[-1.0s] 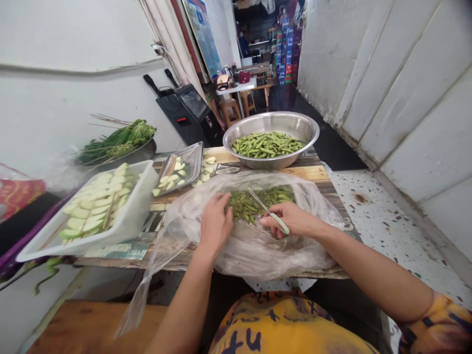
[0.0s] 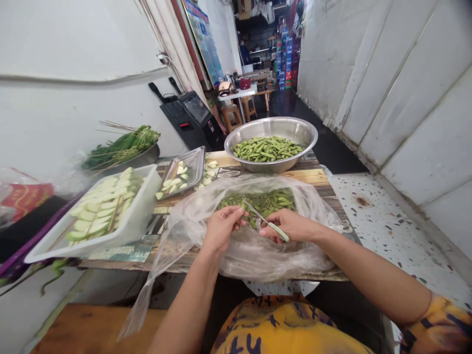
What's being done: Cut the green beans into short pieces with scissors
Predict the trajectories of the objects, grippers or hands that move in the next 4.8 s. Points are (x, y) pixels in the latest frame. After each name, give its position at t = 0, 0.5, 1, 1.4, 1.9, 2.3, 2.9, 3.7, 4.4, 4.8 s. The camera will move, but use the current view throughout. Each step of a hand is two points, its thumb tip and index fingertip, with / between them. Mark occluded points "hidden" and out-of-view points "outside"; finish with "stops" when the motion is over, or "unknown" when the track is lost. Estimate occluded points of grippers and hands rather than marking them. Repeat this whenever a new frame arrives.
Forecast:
scissors with pale green handles: (268, 223) (268, 225) (268, 217) (266, 220) (274, 208) (272, 216) (268, 224) (269, 219) (277, 207) (275, 209)
handful of green bean pods: (245, 209) (250, 217) (240, 212) (250, 214) (236, 213) (239, 216) (247, 218) (245, 215) hidden hidden
left hand: (247, 208)/(245, 211) (253, 213)/(251, 219) (244, 209)/(240, 208) (253, 210)/(247, 209) (246, 216)/(246, 215) (249, 216)/(249, 217) (252, 212)/(249, 221) (249, 208)/(243, 210) (252, 208)/(252, 206) (250, 211)/(251, 211)
right hand: (258, 234)/(265, 237) (258, 237)/(265, 239) (256, 224)/(267, 231) (255, 232)/(265, 235) (259, 213)/(270, 221) (258, 222)/(271, 228) (259, 235)/(266, 237) (256, 228)/(264, 232) (261, 208)/(270, 215) (259, 212)/(271, 219)

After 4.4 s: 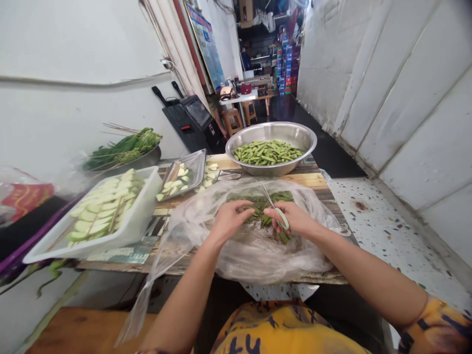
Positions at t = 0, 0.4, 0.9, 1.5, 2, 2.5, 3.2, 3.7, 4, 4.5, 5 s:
scissors with pale green handles: (277, 209) (275, 212) (272, 216) (273, 215) (271, 219) (270, 219) (272, 214) (278, 205) (280, 204) (280, 202) (275, 217)
handful of green bean pods: hidden hidden hidden hidden (242, 211) (244, 214) (233, 213) hidden hidden hidden (251, 211)
left hand: (252, 210)/(252, 209) (250, 214)/(251, 214) (252, 211)/(249, 210) (254, 216)/(252, 218) (251, 211)/(248, 216) (253, 209)/(248, 214) (237, 207)/(234, 206) (244, 208)/(247, 206) (250, 222)/(255, 221) (263, 216)/(263, 217) (258, 203)/(255, 210)
right hand: (261, 210)/(270, 218) (260, 215)/(271, 222) (260, 221)/(269, 228) (258, 223)/(273, 229) (259, 227)/(271, 232) (257, 228)/(270, 234) (258, 220)/(271, 227) (264, 209)/(275, 217) (265, 207)/(278, 216) (266, 206)/(275, 215) (262, 224)/(272, 229)

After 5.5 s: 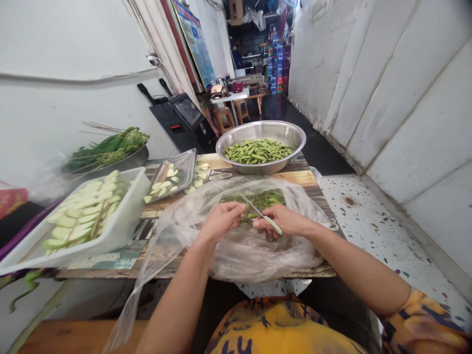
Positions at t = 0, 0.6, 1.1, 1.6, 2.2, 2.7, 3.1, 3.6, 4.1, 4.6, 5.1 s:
scissors with pale green handles: (264, 216) (262, 215) (262, 217) (269, 204) (265, 213) (262, 220) (262, 217) (262, 218) (268, 207) (265, 215) (264, 219)
handful of green bean pods: (243, 210) (235, 208) (242, 213) (240, 209) (239, 205) (241, 208) (239, 209) (244, 212) (242, 207) (239, 201) (241, 213)
left hand: (249, 206)/(245, 214) (243, 201)/(239, 201) (249, 207)/(246, 211) (250, 208)/(248, 210) (245, 204)/(243, 206) (249, 211)/(246, 214) (243, 202)/(237, 207) (251, 205)/(249, 212) (250, 202)/(247, 204) (248, 206)/(243, 211) (248, 216)/(247, 223)
right hand: (251, 226)/(263, 231) (249, 222)/(262, 227) (250, 229)/(258, 230) (255, 210)/(267, 217) (253, 220)/(266, 226) (252, 230)/(267, 233) (248, 224)/(259, 230) (249, 225)/(262, 230) (255, 213)/(271, 221) (253, 225)/(269, 228) (254, 231)/(269, 231)

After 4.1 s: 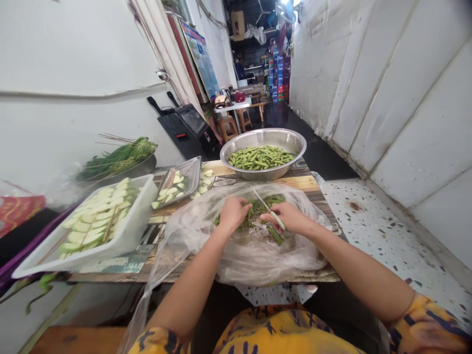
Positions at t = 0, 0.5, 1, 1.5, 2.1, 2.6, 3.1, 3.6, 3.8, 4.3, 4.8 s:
scissors with pale green handles: (271, 211) (268, 220) (267, 223) (269, 217) (268, 218) (267, 219) (265, 221) (269, 214) (286, 191) (282, 195) (293, 186)
clear plastic bag: (249, 242) (249, 242) (249, 242) (249, 242) (249, 242) (249, 242) (249, 242) (249, 242) (257, 233) (252, 233) (252, 235)
handful of green bean pods: (246, 211) (243, 206) (245, 217) (244, 213) (244, 225) (245, 227) (244, 228) (233, 124) hidden hidden hidden
left hand: (254, 206)/(251, 209) (251, 210)/(246, 216) (252, 220)/(250, 227) (247, 208)/(244, 212) (254, 211)/(247, 212) (254, 211)/(247, 212) (252, 214)/(246, 215) (236, 126)/(227, 112) (255, 157)/(256, 154) (246, 186)/(249, 169) (279, 195)/(282, 195)
right hand: (259, 217)/(274, 225) (257, 228)/(273, 232) (258, 234)/(273, 235) (255, 223)/(267, 231) (254, 223)/(261, 233) (253, 224)/(258, 233) (253, 228)/(267, 235) (257, 216)/(270, 225) (273, 189)/(276, 199) (270, 195)/(274, 203) (283, 184)/(283, 187)

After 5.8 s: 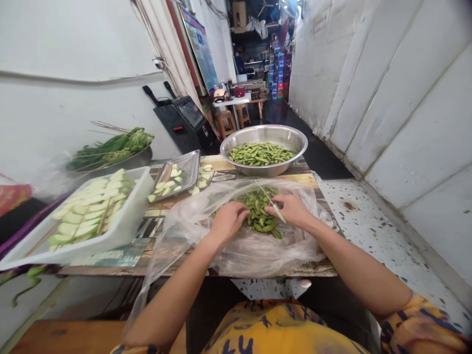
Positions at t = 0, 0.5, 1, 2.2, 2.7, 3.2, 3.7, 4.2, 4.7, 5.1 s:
scissors with pale green handles: (274, 206) (268, 219) (270, 220) (267, 218) (270, 213) (269, 219) (269, 221) (266, 221) (268, 219) (269, 216)
right hand: (265, 208)/(270, 208) (260, 230)/(269, 232) (262, 232)/(279, 238) (257, 228)/(271, 236) (259, 223)/(275, 229) (261, 229)/(278, 234) (258, 230)/(277, 236) (256, 231)/(274, 235) (256, 228)/(270, 232) (259, 224)/(276, 231)

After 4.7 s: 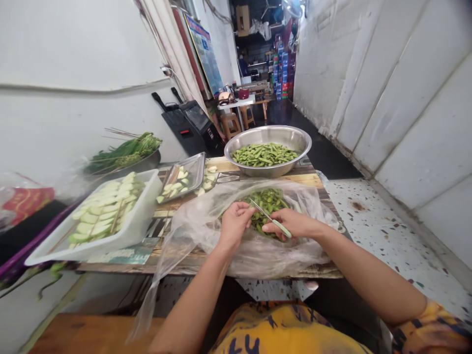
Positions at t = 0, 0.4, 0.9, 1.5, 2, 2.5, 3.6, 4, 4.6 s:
scissors with pale green handles: (271, 219) (272, 217) (280, 207) (276, 214) stops
left hand: (257, 207)/(248, 207) (256, 212)/(248, 211) (266, 207)/(262, 210) (263, 206)/(261, 212) (261, 210)/(254, 212) (264, 213)/(255, 217) (248, 200)/(246, 201) (257, 205)/(254, 205) (250, 209)/(249, 207)
right hand: (260, 228)/(274, 233) (263, 225)/(280, 231) (269, 213)/(287, 219) (266, 223)/(279, 221) (263, 223)/(277, 224) (263, 227)/(274, 227) (263, 225)/(276, 229) (263, 226)/(277, 231) (265, 224)/(280, 229)

